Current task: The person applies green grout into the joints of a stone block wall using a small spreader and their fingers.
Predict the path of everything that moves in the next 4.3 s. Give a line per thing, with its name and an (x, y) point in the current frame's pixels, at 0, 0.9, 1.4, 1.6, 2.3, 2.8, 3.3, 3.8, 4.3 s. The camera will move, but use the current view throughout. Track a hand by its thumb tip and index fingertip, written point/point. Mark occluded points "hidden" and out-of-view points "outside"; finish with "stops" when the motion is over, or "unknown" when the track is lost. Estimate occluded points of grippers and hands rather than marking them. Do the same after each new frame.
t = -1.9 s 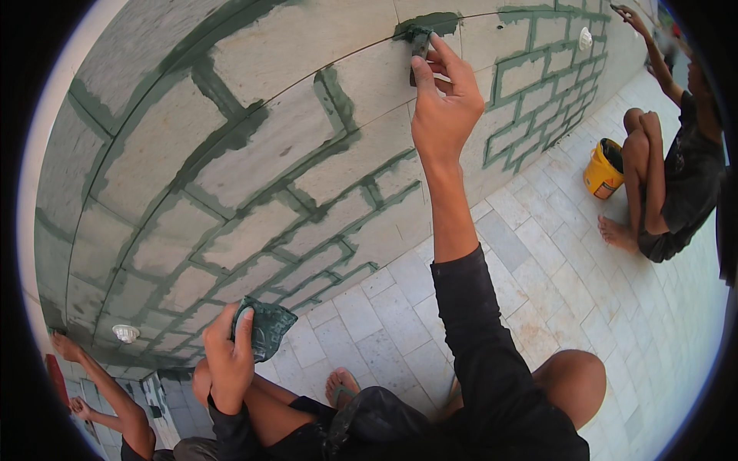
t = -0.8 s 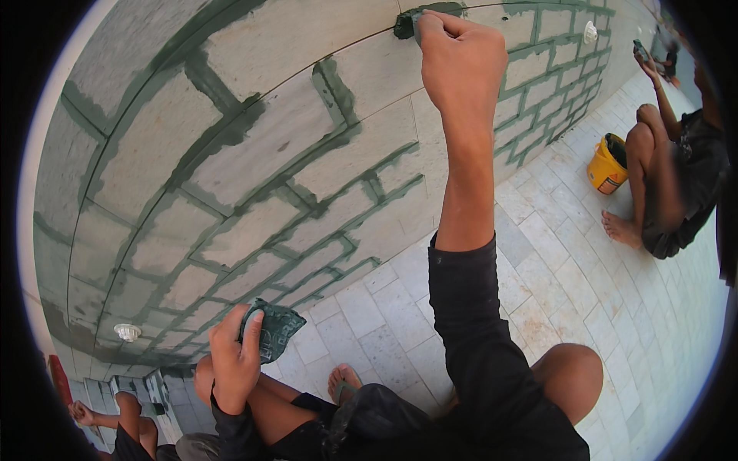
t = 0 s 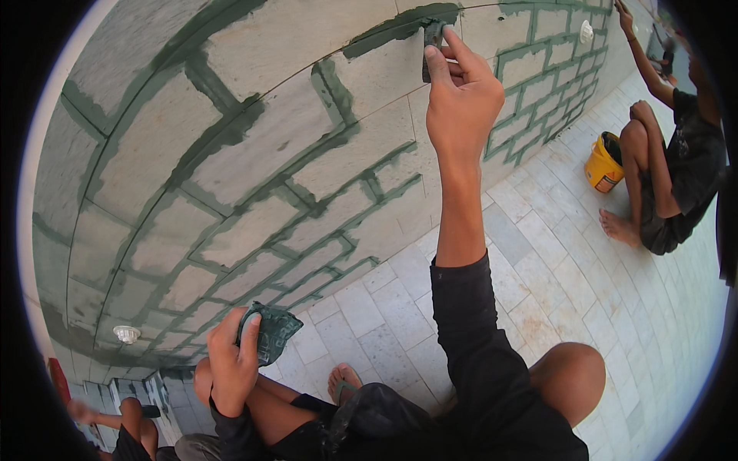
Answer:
small metal grout spreader: (431, 48) (422, 28) (325, 70) (369, 64) (355, 77) (330, 62) (324, 74) (341, 57) (298, 87)
left hand: (255, 318)/(251, 319) (262, 315)/(260, 317) (264, 319)/(262, 318) (264, 317)/(261, 317) (265, 324)/(261, 319) (262, 328)/(259, 323) stops
right hand: (429, 48)/(443, 29) (439, 20)/(444, 45) (328, 66)/(332, 45) (369, 60)/(373, 44) (351, 90)/(351, 65) (324, 72)/(331, 57) (329, 82)/(328, 53) (342, 63)/(349, 39) (307, 101)/(311, 71)

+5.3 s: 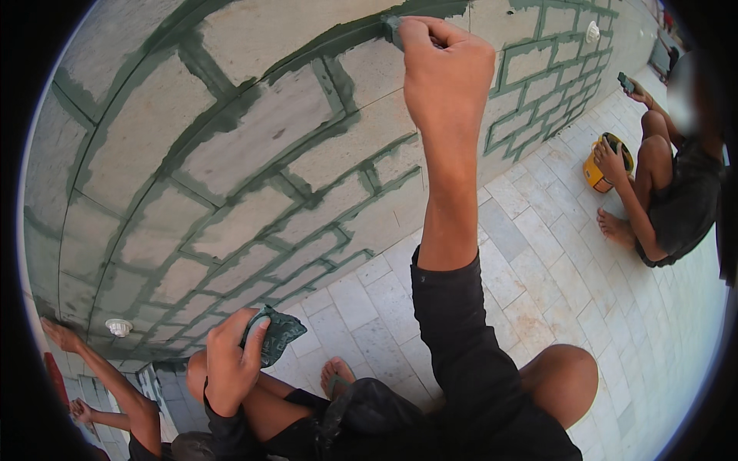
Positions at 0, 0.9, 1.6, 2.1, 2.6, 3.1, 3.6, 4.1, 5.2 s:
small metal grout spreader: (395, 31) (331, 76) (312, 100) (271, 90) (289, 92) (308, 57) (277, 95) (291, 72) (286, 77)
grout-covered green scraper plate: (276, 333) (267, 338) (265, 338) (265, 337) (266, 338) (266, 340) (264, 343) (262, 342) (264, 336)
right hand: (415, 29)/(407, 34) (325, 82)/(335, 58) (308, 103)/(307, 75) (278, 110)/(263, 82) (300, 110)/(298, 83) (308, 63)/(319, 46) (274, 114)/(273, 78) (292, 90)/(294, 61) (283, 91)/(286, 65)

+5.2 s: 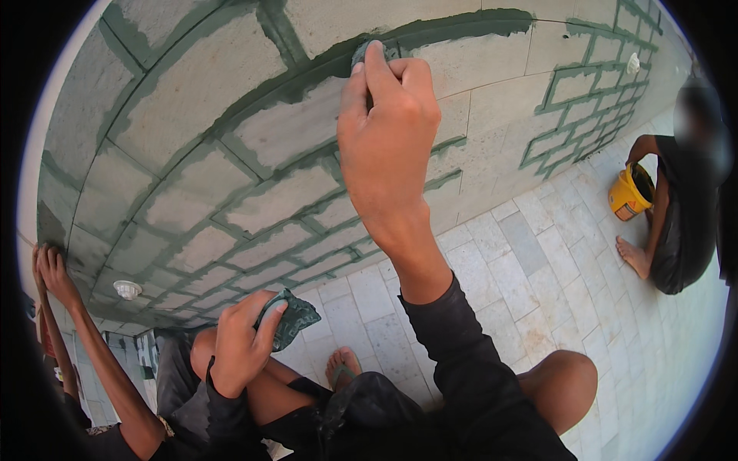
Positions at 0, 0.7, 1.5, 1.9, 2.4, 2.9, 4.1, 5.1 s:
small metal grout spreader: (361, 60) (420, 56) (336, 239) (317, 255) (309, 256) (310, 256) (425, 93) (381, 53)
grout-covered green scraper plate: (288, 317) (292, 315) (278, 290) (281, 291) (280, 288) (278, 286) (283, 305) (287, 311)
left hand: (280, 308)/(278, 303) (283, 306)/(280, 298) (267, 280)/(265, 267) (267, 283)/(264, 269) (266, 284)/(265, 272) (267, 286)/(267, 271) (268, 297)/(269, 284) (277, 300)/(276, 291)
right hand: (357, 73)/(362, 48) (417, 77)/(421, 44) (335, 220)/(324, 220) (310, 232)/(309, 240) (301, 226)/(299, 239) (302, 225)/(297, 239) (418, 101)/(431, 77) (370, 60)/(381, 43)

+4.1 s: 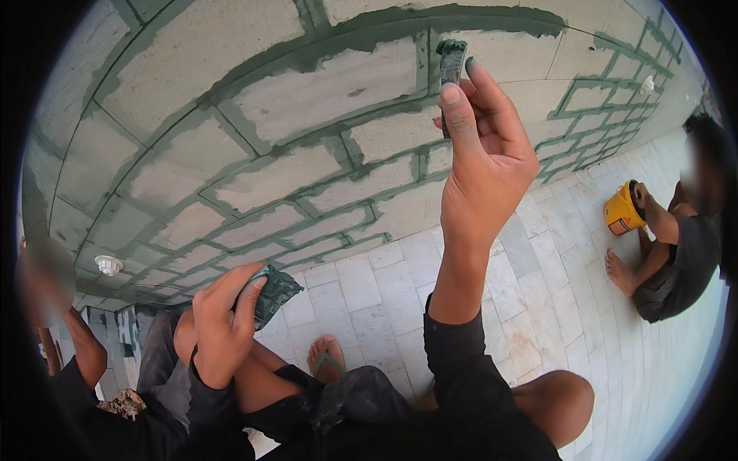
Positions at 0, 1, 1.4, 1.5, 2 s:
small metal grout spreader: (451, 81) (410, 32) (412, 35) (367, 49) (422, 127)
right hand: (443, 88)/(458, 65) (397, 36)/(411, 21) (396, 51)/(405, 33) (350, 56)/(363, 32) (416, 132)/(430, 107)

